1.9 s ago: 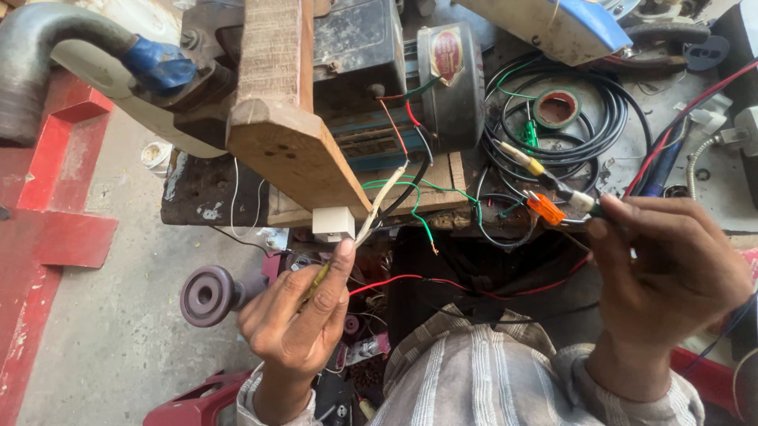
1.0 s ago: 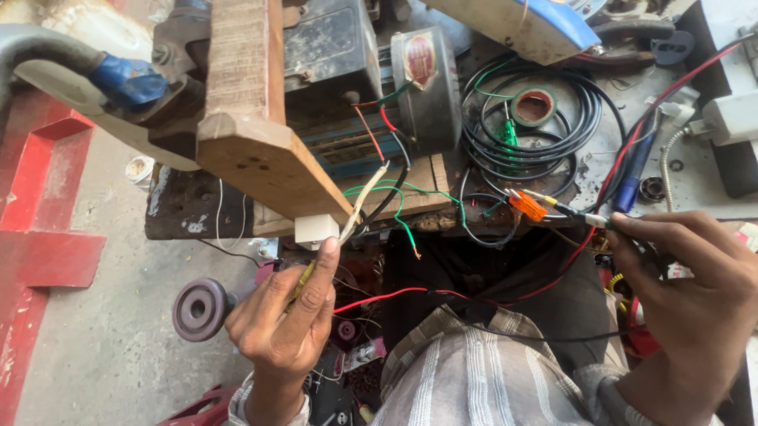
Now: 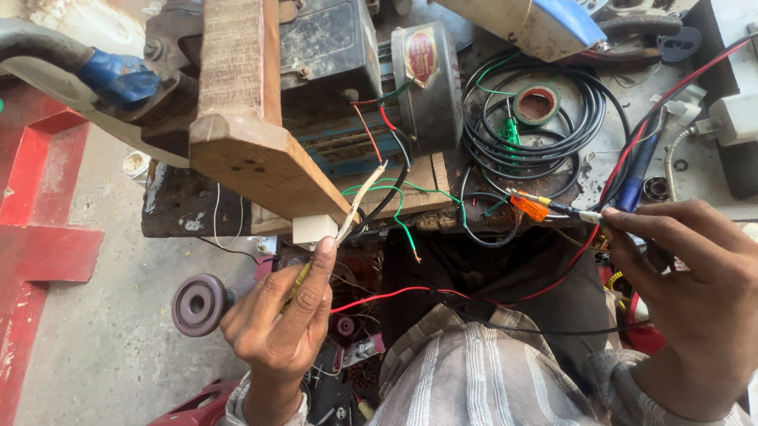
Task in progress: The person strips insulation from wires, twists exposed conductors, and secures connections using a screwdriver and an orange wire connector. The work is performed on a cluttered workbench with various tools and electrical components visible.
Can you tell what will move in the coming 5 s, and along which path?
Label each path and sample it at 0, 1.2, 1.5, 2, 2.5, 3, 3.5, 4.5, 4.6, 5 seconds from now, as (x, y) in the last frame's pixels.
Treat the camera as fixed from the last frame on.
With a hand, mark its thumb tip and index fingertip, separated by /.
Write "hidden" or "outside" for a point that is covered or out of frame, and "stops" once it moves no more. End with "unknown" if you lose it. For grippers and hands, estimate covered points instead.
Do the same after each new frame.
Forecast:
cream and yellow test probe: (343, 230) (343, 230) (342, 229) (346, 230) (359, 233) (364, 233) stops
green and black taped test probe: (590, 217) (579, 193) (576, 193) (578, 193) (576, 192) (582, 189) (596, 204) (589, 196) (589, 194) (578, 193)
left hand: (326, 269)/(327, 247) (324, 268)/(327, 248) (325, 270)/(326, 248) (329, 274)/(328, 251) (330, 276)/(335, 252) (342, 274)/(342, 253) (339, 271)/(342, 254) (330, 277)/(340, 251) (329, 273)/(340, 250) (340, 273)/(345, 252)
right hand: (608, 229)/(614, 207) (602, 203)/(599, 183) (598, 200)/(595, 178) (602, 200)/(597, 179) (596, 196)/(593, 176) (606, 194)/(601, 176) (622, 214)/(618, 192) (613, 205)/(609, 182) (614, 204)/(609, 180) (601, 199)/(594, 180)

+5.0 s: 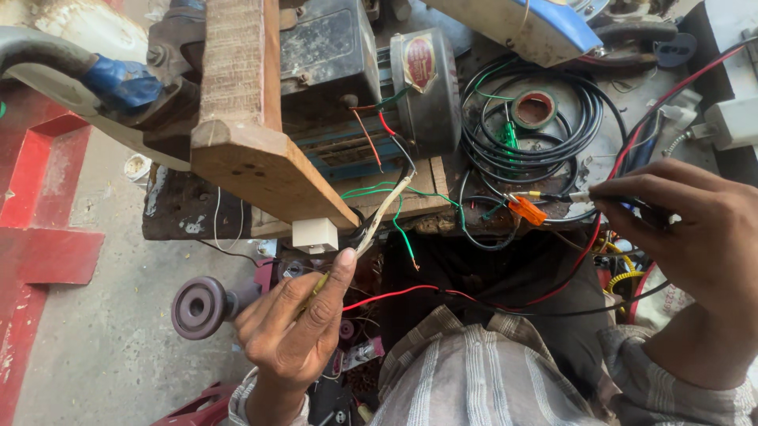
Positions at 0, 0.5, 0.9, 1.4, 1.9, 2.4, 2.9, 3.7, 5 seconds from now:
cream and yellow test probe: (368, 237) (359, 239) (341, 256) (390, 367) (299, 363) (250, 317) (263, 341) hidden hidden
green and black taped test probe: (579, 198) (577, 196) (601, 190) (467, 351) (319, 356) (269, 332) (270, 329) hidden hidden
black cable with red and white wire ends: (397, 187) (397, 187) (397, 187) (397, 187) (397, 187) (397, 187) (397, 187) (397, 187) (428, 177)
left hand: (341, 275)/(347, 254) (332, 277)/(335, 256) (320, 289)/(306, 271) (411, 389)/(428, 374) (318, 380)/(332, 360) (255, 323)/(266, 315) (266, 328)/(268, 313) (309, 261)/(286, 249) (354, 103)/(360, 105)
right hand: (602, 204)/(596, 185) (601, 202)/(598, 185) (626, 206)/(635, 190) (466, 378)/(486, 379) (693, 254)/(703, 203) (692, 244)/(698, 206) (698, 297)/(695, 266) (569, 247)/(552, 215) (418, 143)/(427, 143)

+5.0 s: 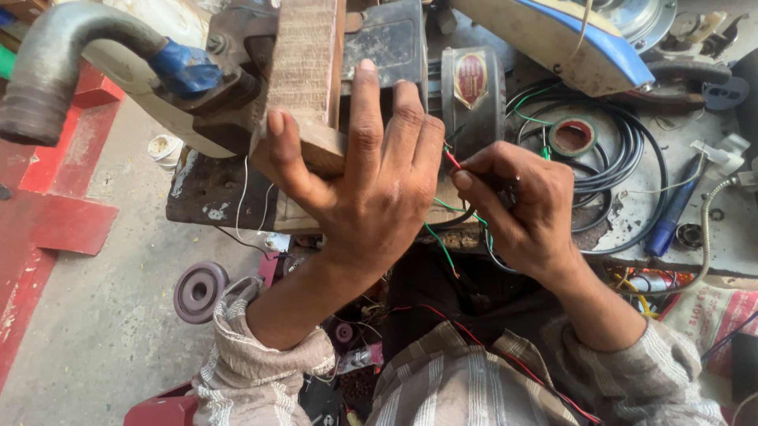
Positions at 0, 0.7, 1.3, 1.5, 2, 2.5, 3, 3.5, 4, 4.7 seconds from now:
black cable with red and white wire ends: (467, 213) (493, 237) (480, 234) (479, 234) (488, 251) (466, 289) (466, 279) (473, 266) (458, 261) (464, 257)
scrap of green tape: hidden hidden (342, 290) (449, 351) hidden hidden hidden hidden hidden hidden
left hand: (400, 130)/(404, 131) (437, 164)/(456, 138) (331, 294)/(323, 290) (438, 372)/(435, 354) (450, 348)/(443, 329) (514, 334)/(533, 308) (528, 309)/(531, 296) (528, 301)/(543, 282) (527, 304)/(525, 293) (542, 307)/(539, 293)
right hand: (458, 176)/(467, 177) (503, 241)/(510, 241) (511, 238)/(522, 229) (500, 240)/(513, 222) (515, 272)/(524, 259) (521, 337)/(544, 314) (535, 335)/(570, 297) (548, 314)/(555, 301) (574, 297)/(575, 289) (564, 312)/(556, 294)

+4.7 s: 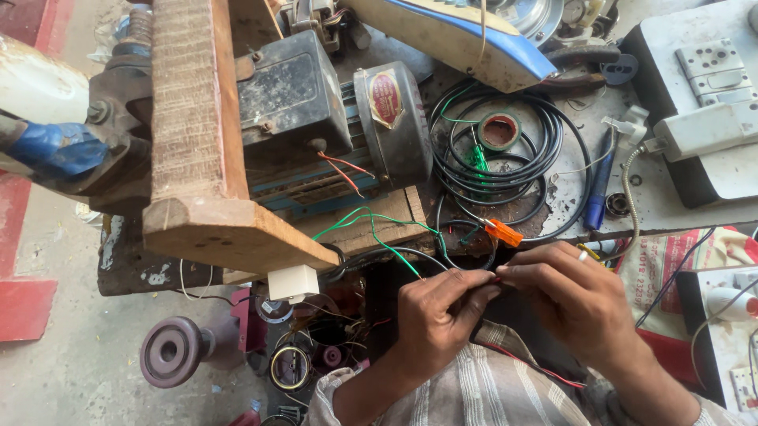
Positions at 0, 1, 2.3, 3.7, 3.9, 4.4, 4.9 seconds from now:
black cable with red and white wire ends: (420, 254) (422, 239) (422, 232) (420, 237) (420, 233) (417, 239) (414, 241)
left hand: (497, 289)/(492, 276) (486, 289)/(490, 249) (479, 297)/(471, 273) (475, 289)/(469, 265) (471, 286)/(468, 260) (483, 302)/(476, 279) (469, 296)/(466, 280)
right hand: (519, 287)/(507, 272) (511, 285)/(510, 275) (493, 289)/(495, 278) (493, 269)/(487, 254) (494, 275)/(495, 265) (493, 283)/(486, 291) (488, 294)/(489, 284)

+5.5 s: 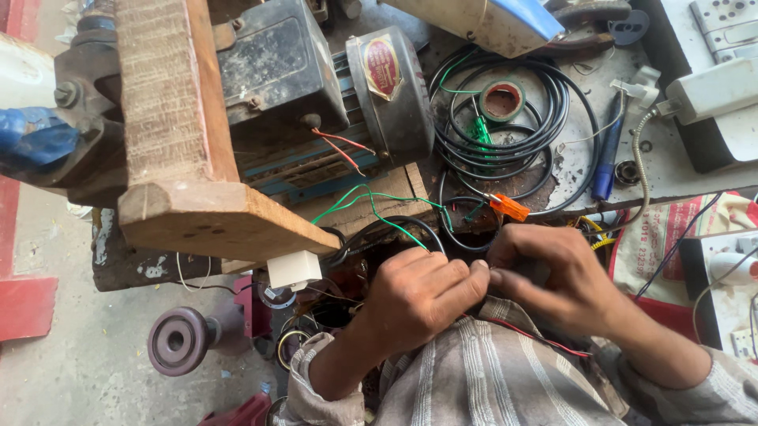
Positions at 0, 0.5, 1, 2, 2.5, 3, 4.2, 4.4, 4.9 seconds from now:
orange plug with black cord: (509, 207) (509, 207) (509, 207) outside outside outside outside (640, 38) (522, 199)
black cable with red and white wire ends: (418, 222) (419, 214) (429, 211) (442, 188) stops
left hand: (474, 286)/(483, 270) (472, 271)/(478, 250) (470, 261)/(490, 235) (398, 305)/(391, 294) (395, 304)/(393, 291) (405, 302)/(404, 288) (409, 309)/(409, 296) (418, 309)/(418, 294) (455, 312)/(456, 295)
right hand: (498, 279)/(506, 275) (492, 265)/(501, 249) (520, 252)/(524, 232) outside outside outside outside (666, 48)/(672, 15) (609, 407)/(566, 371)

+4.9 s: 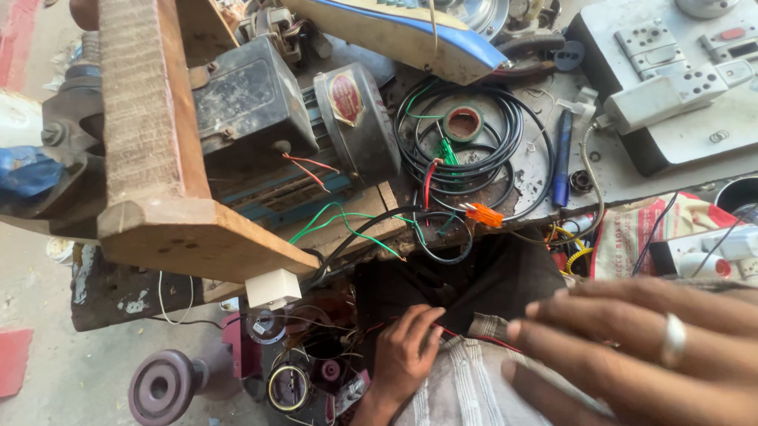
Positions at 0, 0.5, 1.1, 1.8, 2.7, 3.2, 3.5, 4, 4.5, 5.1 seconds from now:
orange plug with black cord: (484, 215) (484, 215) (488, 215) (479, 192) (465, 164) (476, 193) stops
green screwdriver: (449, 153) (449, 153) (449, 153) (449, 153) (525, 107) (510, 171) (516, 169) (543, 182) (512, 182) (499, 174)
left hand: (440, 327)/(439, 310) (452, 324)/(455, 308) (484, 289)/(485, 264) (469, 200)/(478, 170) (453, 170)/(456, 149) (487, 209)/(474, 191) (485, 205)/(465, 186) (483, 208)/(477, 173) (486, 206)/(484, 176) (488, 202)/(475, 176)
right hand: (566, 394)/(524, 363) outside/(543, 400) (497, 230)/(491, 195) (501, 192)/(488, 167) (519, 134)/(518, 126) (501, 190)/(508, 169) (520, 179)/(513, 167) (541, 191)/(559, 155) (519, 188)/(512, 156) (521, 155)/(499, 164)

